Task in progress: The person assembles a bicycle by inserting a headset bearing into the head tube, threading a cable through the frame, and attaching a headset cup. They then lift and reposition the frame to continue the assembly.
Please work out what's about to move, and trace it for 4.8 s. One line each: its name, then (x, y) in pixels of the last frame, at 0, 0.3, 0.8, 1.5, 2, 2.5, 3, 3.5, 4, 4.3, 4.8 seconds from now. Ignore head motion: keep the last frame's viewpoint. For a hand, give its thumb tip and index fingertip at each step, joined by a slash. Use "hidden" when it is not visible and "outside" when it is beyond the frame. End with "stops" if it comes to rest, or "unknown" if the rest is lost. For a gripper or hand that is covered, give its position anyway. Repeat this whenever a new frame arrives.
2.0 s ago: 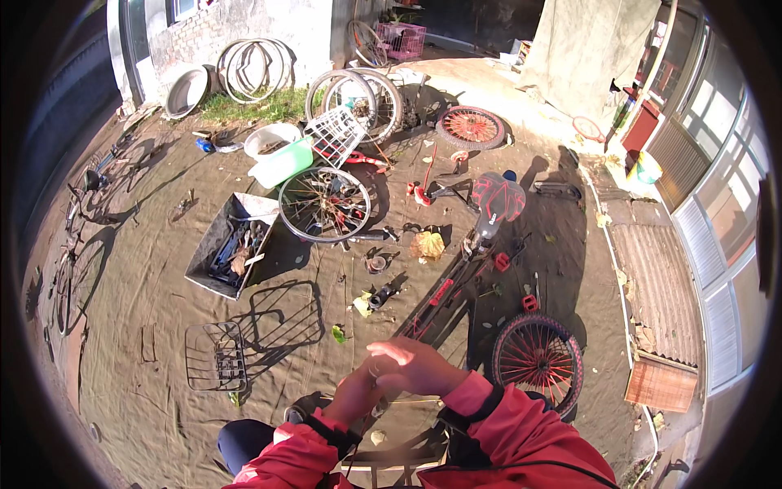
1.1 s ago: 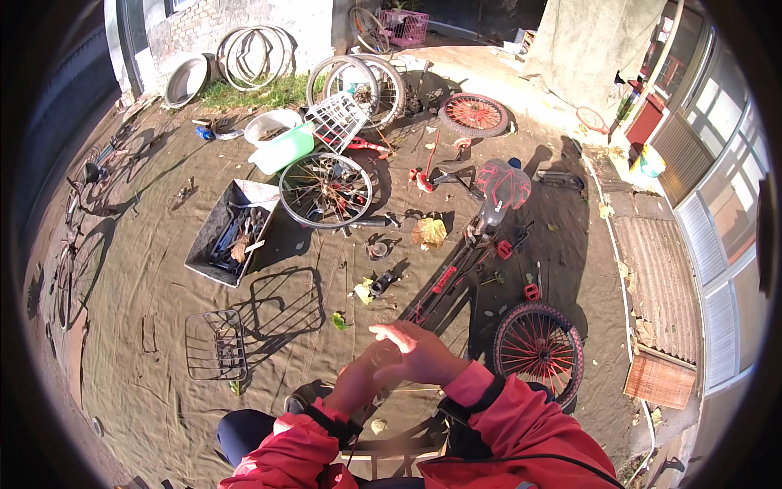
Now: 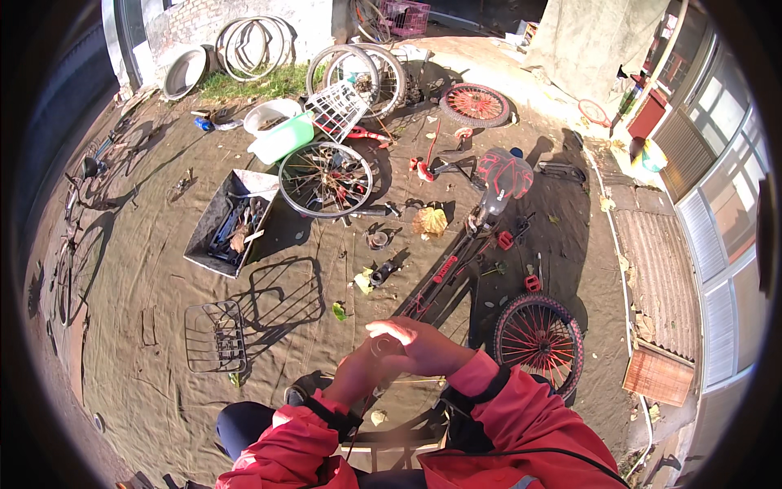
left hand: (404, 365)/(397, 347) (403, 362)/(393, 336) (403, 363)/(391, 342) (399, 362)/(387, 338) (398, 362)/(391, 343) (397, 362)/(386, 338) (394, 362)/(391, 343) (400, 362)/(389, 339) stops

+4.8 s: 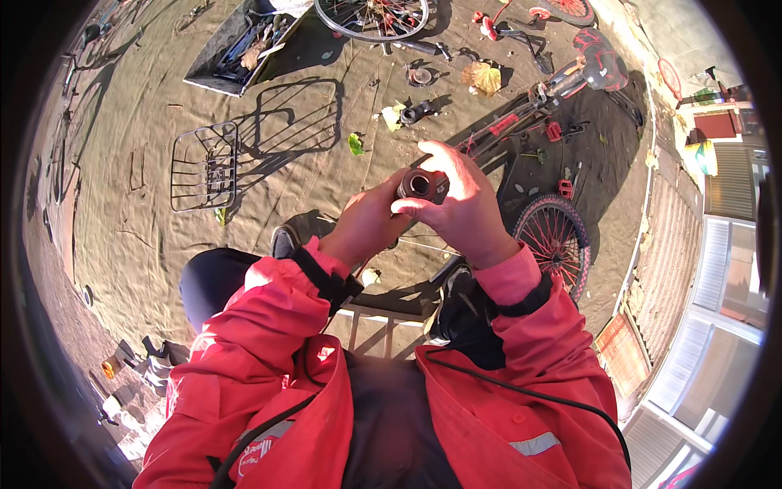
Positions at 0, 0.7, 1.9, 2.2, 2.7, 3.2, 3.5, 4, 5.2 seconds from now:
left hand: (411, 214)/(415, 183) (412, 214)/(416, 178) (412, 229)/(409, 186) (393, 238)/(393, 212) (400, 229)/(393, 211) (402, 224)/(391, 206) (396, 218)/(384, 202) (408, 221)/(386, 177) (413, 202)/(412, 147)
right hand: (401, 204)/(422, 151) (402, 210)/(426, 150) (412, 218)/(411, 172) (410, 220)/(411, 173) (405, 214)/(410, 172) (394, 205)/(408, 164) (420, 219)/(439, 194) (378, 229)/(380, 219) (379, 234)/(382, 222)

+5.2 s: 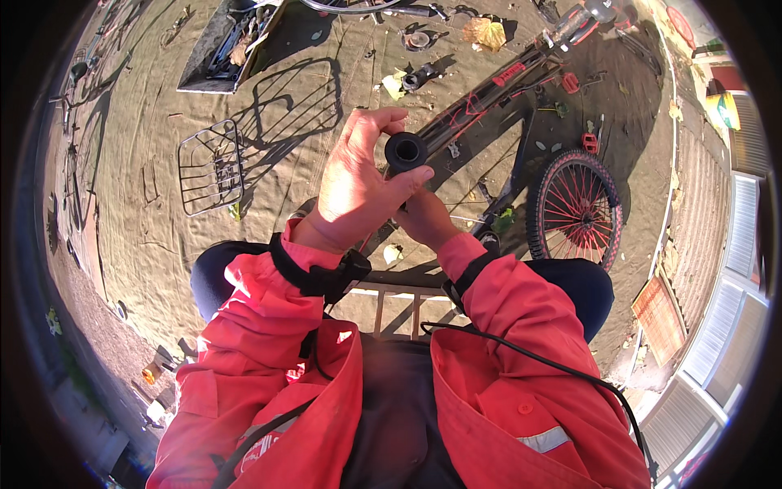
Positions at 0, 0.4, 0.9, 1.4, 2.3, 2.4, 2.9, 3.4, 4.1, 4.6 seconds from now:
left hand: (412, 172)/(401, 112) (406, 167)/(391, 108) (410, 172)/(395, 108) (419, 179)/(393, 111) (419, 177)/(394, 115) (422, 183)/(401, 114) (424, 186)/(404, 117) (418, 176)/(395, 107) stops

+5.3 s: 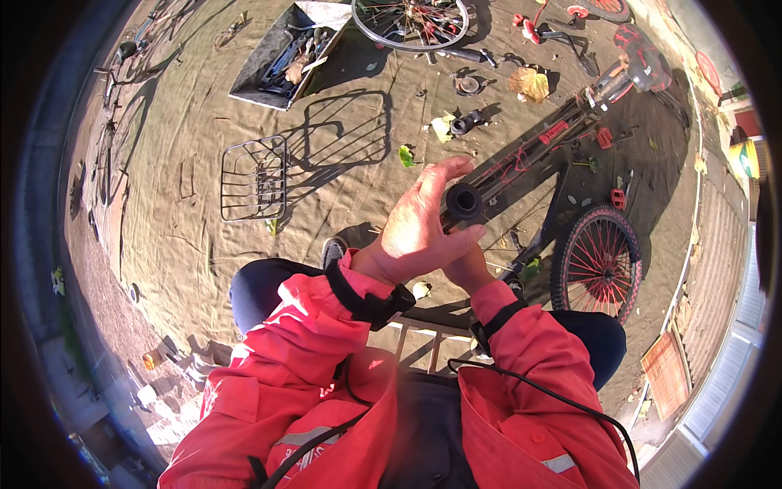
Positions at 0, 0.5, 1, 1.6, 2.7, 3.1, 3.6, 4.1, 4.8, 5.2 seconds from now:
left hand: (471, 226)/(466, 162) (471, 227)/(467, 160) (475, 230)/(464, 162) (459, 221)/(454, 155) (463, 220)/(456, 150) (462, 220)/(455, 154) (461, 220)/(454, 153) (467, 225)/(456, 155) (460, 218)/(451, 156) (458, 217)/(450, 155)

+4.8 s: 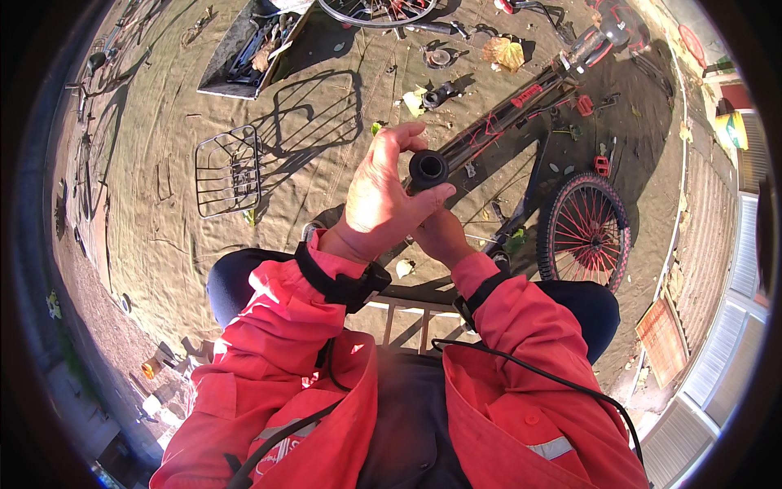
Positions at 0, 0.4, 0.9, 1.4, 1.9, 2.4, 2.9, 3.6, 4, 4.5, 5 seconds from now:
left hand: (432, 190)/(417, 126) (430, 189)/(417, 125) (436, 194)/(418, 123) (443, 196)/(418, 121) (436, 191)/(418, 120) (438, 187)/(416, 116) (441, 191)/(420, 119) (440, 198)/(423, 118) (440, 199)/(425, 121) (438, 204)/(427, 125) (436, 199)/(439, 137)

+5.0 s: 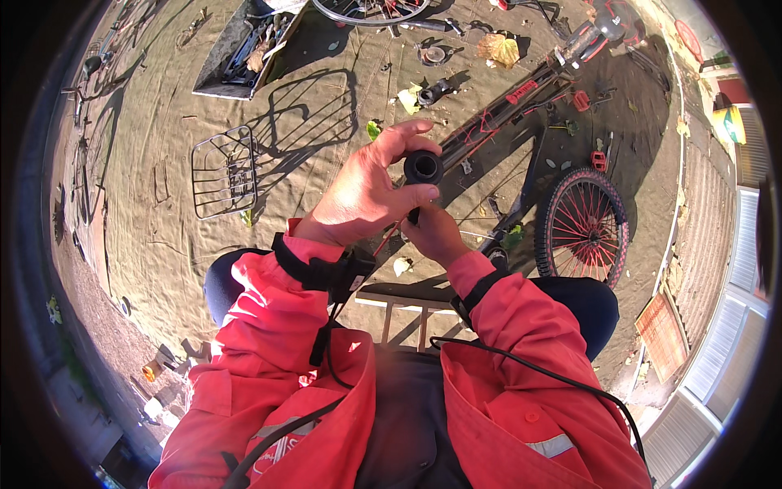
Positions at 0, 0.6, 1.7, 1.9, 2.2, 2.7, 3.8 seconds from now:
black and red bicycle frame: (522, 93) (522, 93) (523, 96) (524, 99) (529, 105) (535, 111) (535, 111)
dark threaded headset cup: (423, 169) (423, 170) (425, 173) (431, 179) (440, 192) (455, 209) (453, 208)
left hand: (430, 197)/(433, 134) (429, 198)/(427, 134) (435, 202)/(426, 130) (434, 209)/(436, 140) (441, 220)/(447, 153) (454, 235)/(466, 172) (453, 239)/(467, 170)

